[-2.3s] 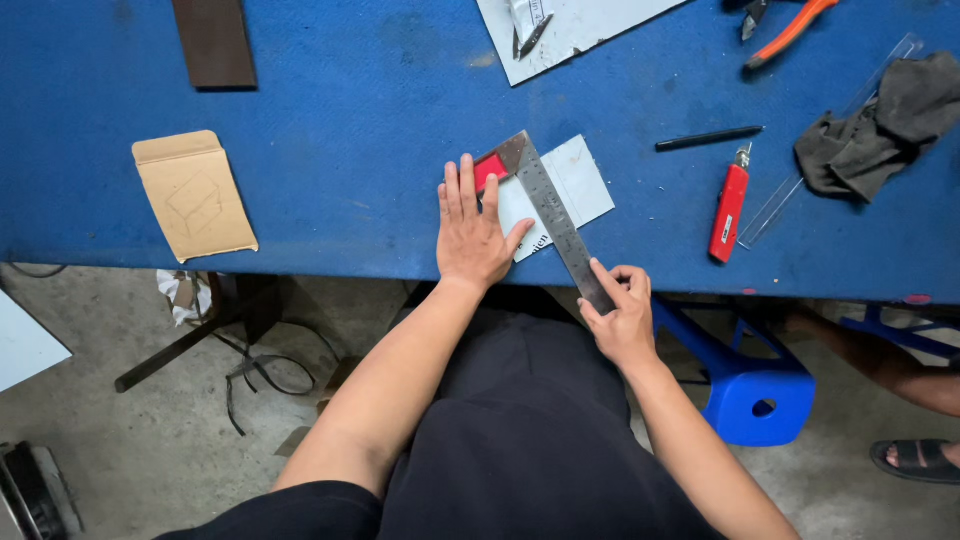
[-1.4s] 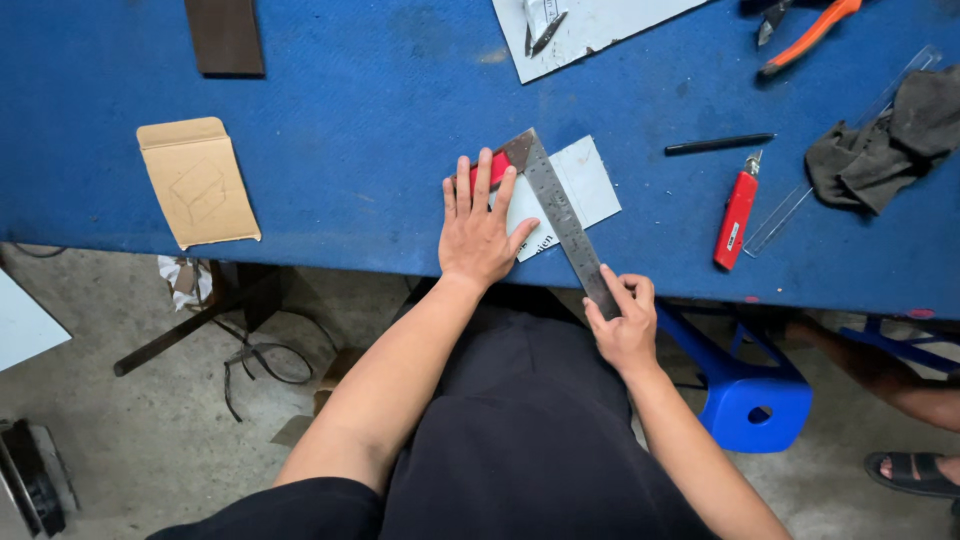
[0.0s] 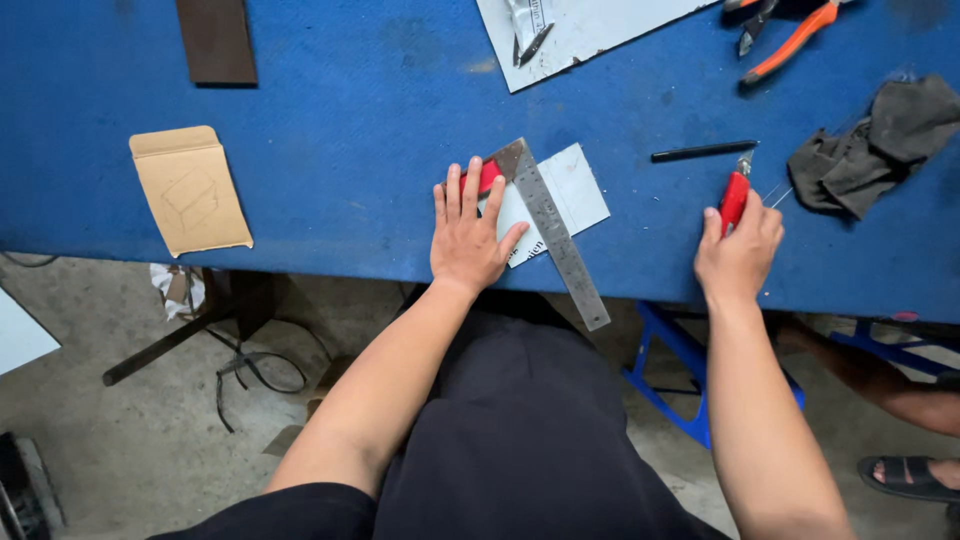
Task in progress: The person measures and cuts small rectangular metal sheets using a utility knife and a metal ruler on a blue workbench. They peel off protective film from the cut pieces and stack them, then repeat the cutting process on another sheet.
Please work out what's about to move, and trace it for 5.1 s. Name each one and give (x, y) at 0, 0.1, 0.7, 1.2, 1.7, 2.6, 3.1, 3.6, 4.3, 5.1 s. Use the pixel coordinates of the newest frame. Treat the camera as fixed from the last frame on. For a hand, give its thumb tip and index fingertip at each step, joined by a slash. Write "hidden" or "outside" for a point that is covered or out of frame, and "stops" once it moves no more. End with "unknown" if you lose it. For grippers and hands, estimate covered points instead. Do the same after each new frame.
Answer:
metal try square with red handle: (538, 199) (536, 201) (530, 182) (531, 183) (530, 186) (529, 189) (533, 192) (536, 196) (535, 197) (459, 190)
red utility knife: (734, 202) (735, 202) (533, 221) (530, 214) (528, 212) (534, 221) (547, 241) (556, 260) (568, 286) (738, 203)
film-coated brown metal sheet piece: (559, 199) (558, 200) (556, 195) (556, 197) (554, 197) (553, 197) (555, 199) (558, 199) (557, 198) (539, 203)
left hand: (526, 225)/(502, 176) (525, 225)/(501, 176) (524, 225)/(500, 177) (513, 214)/(501, 175) (506, 199)/(498, 178) (504, 198)/(498, 179) (506, 197)/(499, 178) (506, 199)/(501, 180) (505, 198)/(498, 178) (420, 170)/(408, 146)
right hand: (712, 213)/(749, 192) (723, 208)/(744, 195) (521, 227)/(526, 202) (521, 226)/(534, 221) (516, 226)/(530, 224) (525, 240)/(538, 233) (537, 260)/(554, 249) (550, 280)/(562, 268) (560, 303)/(572, 298) (576, 211)/(604, 169)

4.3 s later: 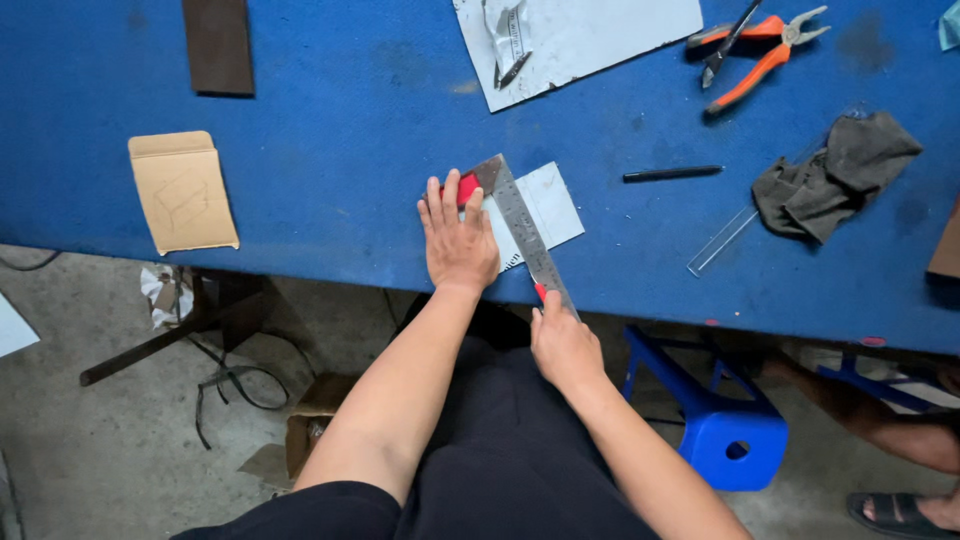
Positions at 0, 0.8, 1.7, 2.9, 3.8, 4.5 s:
metal try square with red handle: (513, 210) (440, 200) (401, 153) stops
red utility knife: (543, 297) (702, 219) stops
film-coated brown metal sheet piece: (534, 213) (517, 217) (530, 202) (487, 184) (504, 179) (512, 204)
left hand: (485, 211)/(479, 192) (404, 181)/(393, 157) (528, 191)/(506, 171) (500, 177)/(476, 172) (499, 185)/(486, 177) (515, 160)/(527, 171)
right hand: (535, 313)/(548, 310) (552, 226)/(578, 187) (549, 197)/(562, 174) (571, 173)/(579, 173) (499, 203)/(515, 205) (516, 200)/(515, 202)

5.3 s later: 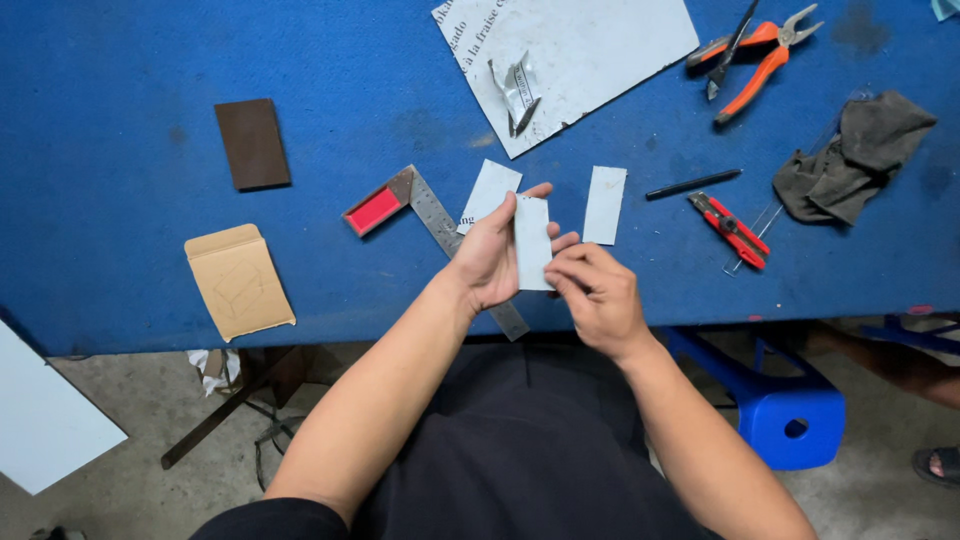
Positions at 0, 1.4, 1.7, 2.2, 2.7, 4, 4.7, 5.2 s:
film-coated brown metal sheet piece: (533, 243) (527, 235) (534, 241) (543, 248) (544, 259) (559, 290) (601, 326) (614, 339)
left hand: (509, 191)/(550, 187) (510, 212)/(553, 231) (520, 219)/(555, 244) (532, 225)/(549, 250) (543, 230)/(560, 260) (559, 258)/(564, 284) (598, 292)/(613, 321) (613, 295)/(629, 337)
right hand: (547, 271)/(544, 271) (534, 278)/(536, 273) (534, 285)/(530, 284) (538, 291)/(546, 295) (543, 305)/(545, 307) (553, 336)/(553, 326) (615, 380)/(609, 373) (624, 386)/(625, 369)

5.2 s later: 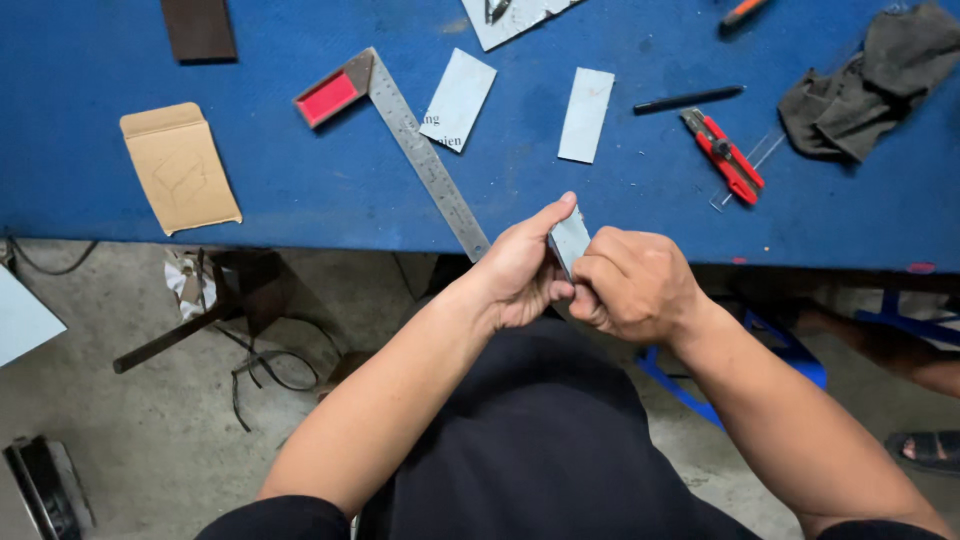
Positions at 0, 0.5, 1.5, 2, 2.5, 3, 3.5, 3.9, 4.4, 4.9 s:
film-coated brown metal sheet piece: (569, 240) (539, 185) (527, 145) (508, 162) (509, 181) (487, 208) (501, 187) (507, 174) stops
scrap of protective film: hidden hidden hidden (488, 66) (486, 51) outside (518, 53) (506, 24) (478, 6) (481, 43)
left hand: (576, 196)/(589, 246) (546, 159)/(566, 183) (523, 128)/(546, 116) (500, 140)/(533, 117) (508, 164)/(534, 136) (485, 184)/(511, 165) (502, 183)/(513, 130) (508, 184)/(524, 130) (511, 180)/(528, 130) (507, 171)/(524, 135)
right hand: (568, 284)/(574, 270) (537, 218)/(545, 229) (518, 178)/(515, 184) (533, 163)/(531, 166) (553, 152)/(542, 164) (721, 75)/(722, 80) (514, 152)/(522, 129) (525, 136)/(524, 134) (522, 139)/(524, 155) (530, 147)/(531, 146)

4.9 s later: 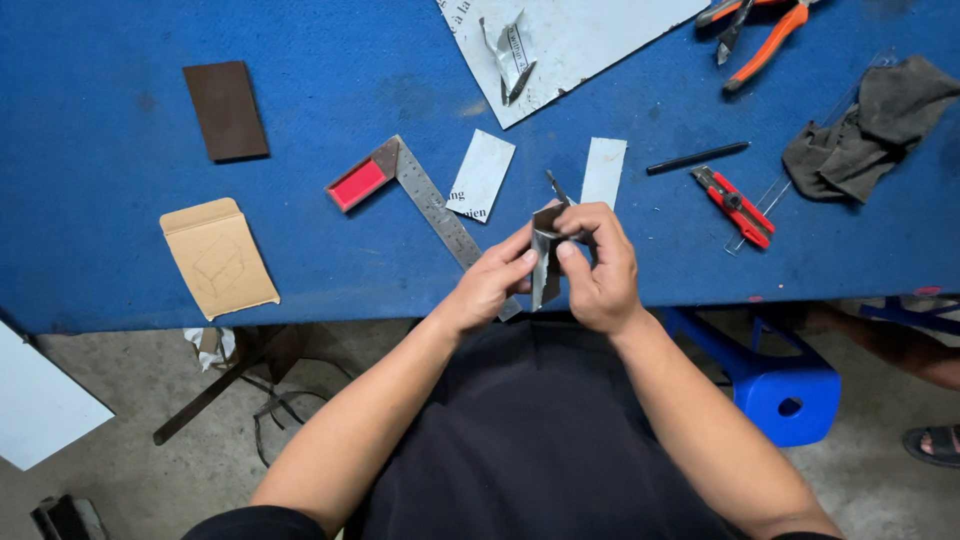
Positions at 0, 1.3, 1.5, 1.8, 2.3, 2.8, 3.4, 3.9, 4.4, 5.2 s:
film-coated brown metal sheet piece: (546, 258) (501, 243) (502, 239) (507, 242) (496, 249) (513, 271) (516, 281) (516, 287) (521, 279) (514, 301)
scrap of protective film: (555, 225) (508, 296) (516, 304) (519, 318) (633, 234) (629, 240) stops
left hand: (540, 251)/(550, 210) (483, 195)/(523, 196) (475, 191)/(519, 187) (467, 198)/(517, 187) (493, 196)/(513, 203) (530, 222)/(581, 250) (541, 246)/(569, 257) (547, 258)/(544, 294) (549, 233)/(556, 266) (552, 275)/(567, 294)
right hand: (565, 238)/(565, 234) (519, 313)/(521, 316) (531, 324)/(529, 328) (550, 331)/(548, 344) (651, 234)/(660, 208) (641, 215)/(679, 172) (553, 246)/(553, 243) (563, 252)/(570, 264) (554, 275)/(553, 286) (560, 267)/(565, 275)

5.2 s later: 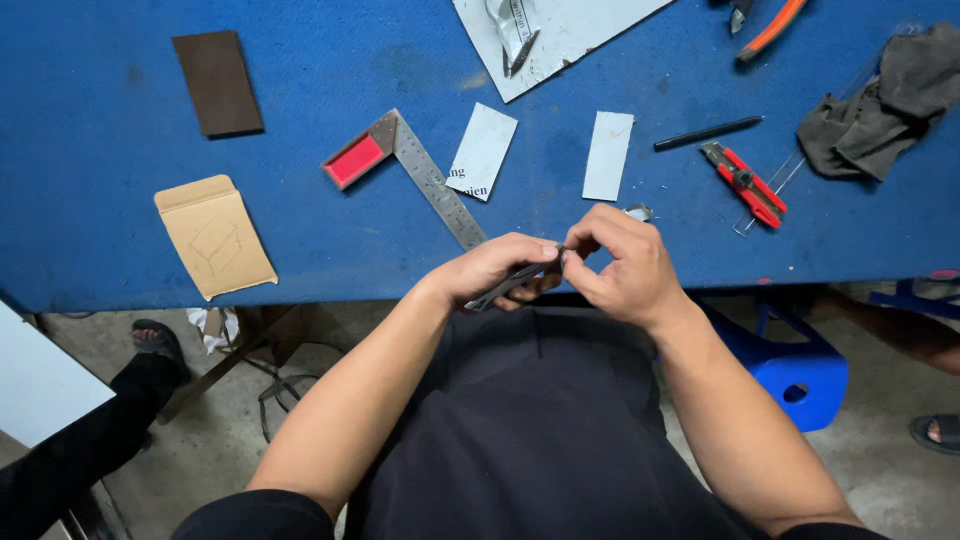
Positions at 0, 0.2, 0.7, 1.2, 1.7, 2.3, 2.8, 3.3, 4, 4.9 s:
film-coated brown metal sheet piece: (514, 280) (515, 284) (526, 297) (538, 280) (538, 282) (532, 289) (536, 279) (539, 282) (528, 273) (549, 296)
left hand: (554, 253)/(569, 274) (557, 260)/(574, 280) (565, 276)/(562, 302) (563, 234)/(577, 268) (568, 239)/(578, 259) (569, 261)/(551, 274) (561, 231)/(567, 264) (559, 230)/(596, 258) (550, 261)/(570, 248) (570, 279)/(582, 263)
right hand: (562, 245)/(567, 253) (563, 251)/(575, 262) (572, 271)/(585, 278) (581, 262)/(593, 276) (559, 262)/(551, 265) (560, 262)/(552, 262) (557, 262)/(552, 266) (597, 237)/(592, 225) (628, 216)/(624, 208) (578, 256)/(566, 260)

